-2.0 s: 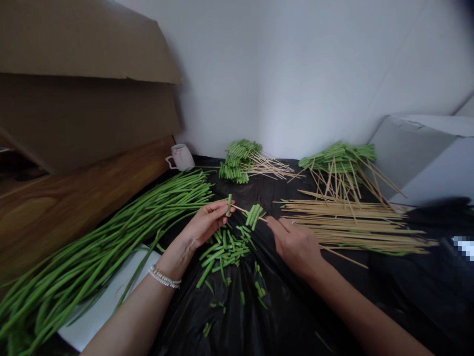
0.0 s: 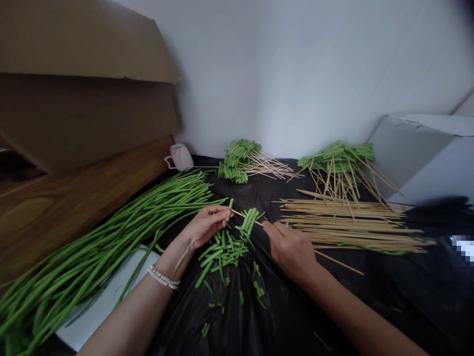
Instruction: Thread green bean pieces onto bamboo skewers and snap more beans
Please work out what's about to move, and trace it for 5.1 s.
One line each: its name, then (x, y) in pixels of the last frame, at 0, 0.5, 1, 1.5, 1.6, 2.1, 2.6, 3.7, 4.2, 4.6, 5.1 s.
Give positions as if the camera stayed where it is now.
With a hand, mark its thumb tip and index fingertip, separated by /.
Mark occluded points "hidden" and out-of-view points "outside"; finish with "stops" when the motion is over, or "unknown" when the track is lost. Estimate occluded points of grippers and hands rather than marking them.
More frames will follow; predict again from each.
green bean piece: (230, 208) (230, 209) (241, 219) (249, 212) (249, 213) (246, 214) (246, 215) (247, 216) (247, 216) (244, 218) (244, 219)
green bean piece: hidden hidden hidden hidden (216, 220) (227, 204) (227, 206) (228, 206) (230, 207) stops
left hand: (231, 213)/(231, 212) (231, 214)/(230, 212) (242, 221)/(242, 218) (219, 219)/(221, 216) (218, 221)/(219, 220) (228, 209)/(229, 204) (228, 209)/(232, 204) (230, 210)/(231, 205) (231, 210)/(232, 206) (230, 213)/(229, 213) (231, 214)/(231, 213)

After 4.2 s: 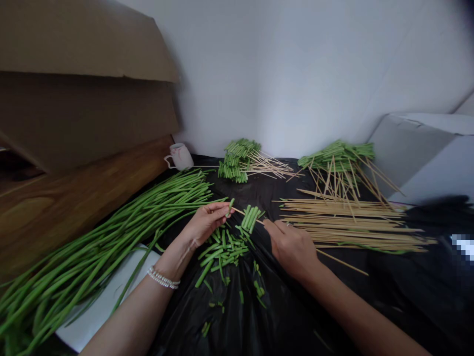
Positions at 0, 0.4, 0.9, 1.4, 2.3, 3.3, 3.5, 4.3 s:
green bean piece: (230, 207) (229, 208) (230, 209) (242, 218) (246, 212) stops
green bean piece: hidden hidden hidden hidden (219, 224) (230, 208) stops
left hand: (231, 209)/(232, 205) (230, 212)/(229, 212) (231, 213)/(231, 212) (238, 217)/(240, 216) (218, 226)/(221, 223) (227, 208)/(230, 205) stops

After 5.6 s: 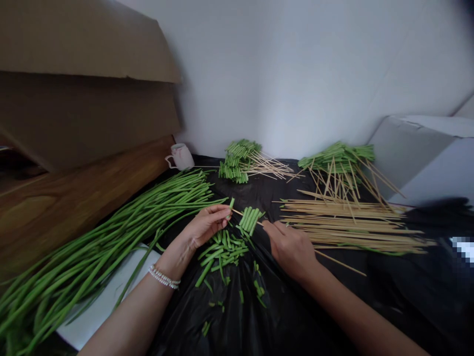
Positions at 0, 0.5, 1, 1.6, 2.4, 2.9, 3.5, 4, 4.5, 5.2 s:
green bean piece: (230, 208) (240, 219) (246, 213) (246, 214) (244, 215) (242, 218) (242, 218) (241, 219) hidden hidden
green bean piece: hidden hidden hidden (224, 217) (230, 209) (232, 211) (232, 212) (234, 213) (245, 209) (244, 211)
left hand: (232, 212)/(231, 210) (240, 222)/(241, 218) (221, 216)/(221, 216) (226, 218)/(223, 218) (231, 211)/(233, 207) (232, 214)/(232, 210) (232, 216)/(232, 214) (235, 219)/(234, 218) (218, 208)/(219, 207) (217, 214)/(218, 214)

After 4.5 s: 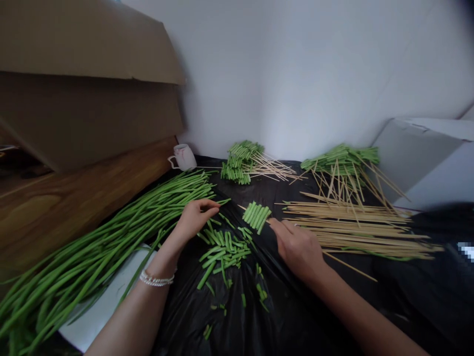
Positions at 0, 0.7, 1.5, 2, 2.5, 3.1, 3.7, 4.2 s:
green bean piece: hidden (221, 213) (232, 209) (235, 213) (234, 210) (232, 208) (234, 209) (237, 214)
left hand: (221, 209)/(221, 208) (219, 215)/(220, 215) (233, 210)/(235, 207) (236, 213)/(237, 211) (234, 213)/(235, 209) (233, 212)/(233, 207) (235, 214)/(236, 209) (239, 218)/(239, 217)

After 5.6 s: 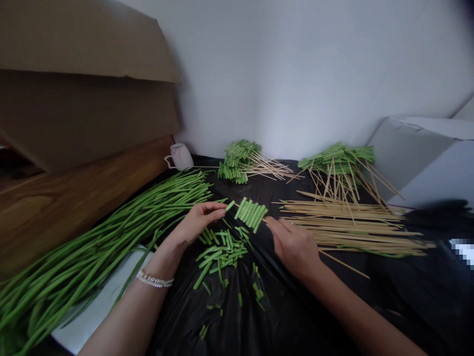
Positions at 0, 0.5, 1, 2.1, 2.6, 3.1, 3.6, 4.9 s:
bamboo skewer with green bean pieces: (263, 220) (261, 222) (260, 224) (258, 229) (261, 223) (261, 223) (261, 222) (258, 228)
green bean piece: (240, 208) (238, 211) (238, 213) (236, 217) (240, 212) (240, 212) (239, 209) (237, 217)
green bean piece: hidden hidden hidden hidden hidden (205, 234) (224, 206) (231, 214)
left hand: (227, 214)/(228, 209) (228, 210)/(232, 205) (229, 211)/(231, 208) (234, 218)/(233, 218) (217, 218)/(217, 218) (206, 234)/(206, 232) (224, 212)/(224, 210) (231, 216)/(230, 214)

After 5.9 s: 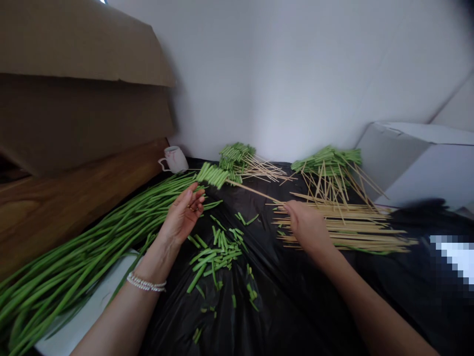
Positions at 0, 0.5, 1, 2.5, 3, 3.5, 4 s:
bamboo skewer with green bean pieces: (248, 189) (344, 166) (345, 170) (341, 172) stops
bare bamboo skewer: hidden hidden hidden (288, 214) (285, 224) (251, 219) (273, 221)
left hand: (196, 191)/(197, 186) (207, 199)/(210, 191) (210, 202)/(214, 195) (225, 212)/(228, 206) (239, 233)/(239, 231) (193, 194)/(194, 203) (221, 210)/(221, 204)
right hand: (287, 208)/(284, 212) (324, 188)/(321, 186) (344, 192)/(348, 178) (272, 221)/(268, 218) (258, 233)/(252, 227) (268, 228)/(258, 214) (264, 224)/(254, 221)

